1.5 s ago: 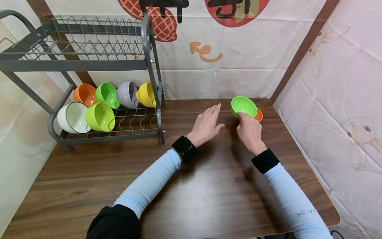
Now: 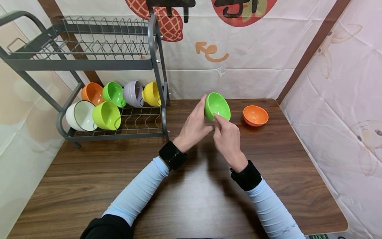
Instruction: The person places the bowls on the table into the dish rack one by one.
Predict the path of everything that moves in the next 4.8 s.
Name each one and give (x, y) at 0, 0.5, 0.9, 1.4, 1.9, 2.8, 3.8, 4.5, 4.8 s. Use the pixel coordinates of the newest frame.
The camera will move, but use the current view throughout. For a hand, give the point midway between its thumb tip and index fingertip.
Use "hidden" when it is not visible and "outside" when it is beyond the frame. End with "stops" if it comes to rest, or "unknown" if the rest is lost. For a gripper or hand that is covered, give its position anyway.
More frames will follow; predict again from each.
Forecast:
green plastic bowl: (217, 107) (209, 106) (194, 107) (162, 110) (131, 110) (129, 114) stops
left hand: (204, 110) (196, 108) (185, 110) (158, 114) (127, 113) (121, 116) (135, 107) (200, 124) (212, 125)
right hand: (206, 118) (197, 119) (186, 121) (175, 125) (160, 129) (159, 129) (170, 134) (221, 121) (235, 120)

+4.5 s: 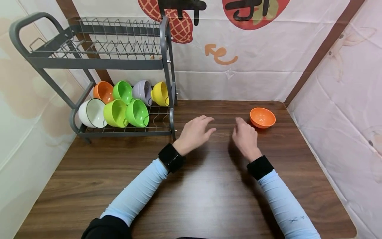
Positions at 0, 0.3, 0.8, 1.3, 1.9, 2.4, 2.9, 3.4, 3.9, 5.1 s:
orange plastic bowl: (263, 118) (263, 118) (263, 117) (262, 118) (258, 116) (246, 113) (229, 110) (208, 110) (183, 110) (157, 111)
left hand: (207, 125) (219, 126) (226, 124) (227, 121) (222, 117) (217, 114) (212, 113) (201, 111) (177, 110) (152, 113)
right hand: (228, 122) (242, 122) (247, 125) (248, 127) (244, 127) (232, 122) (218, 119) (200, 120) (179, 122) (165, 129)

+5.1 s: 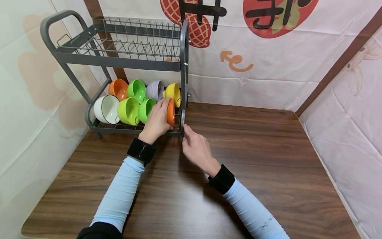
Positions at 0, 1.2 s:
left hand: (164, 113) (174, 139)
right hand: (175, 130) (188, 149)

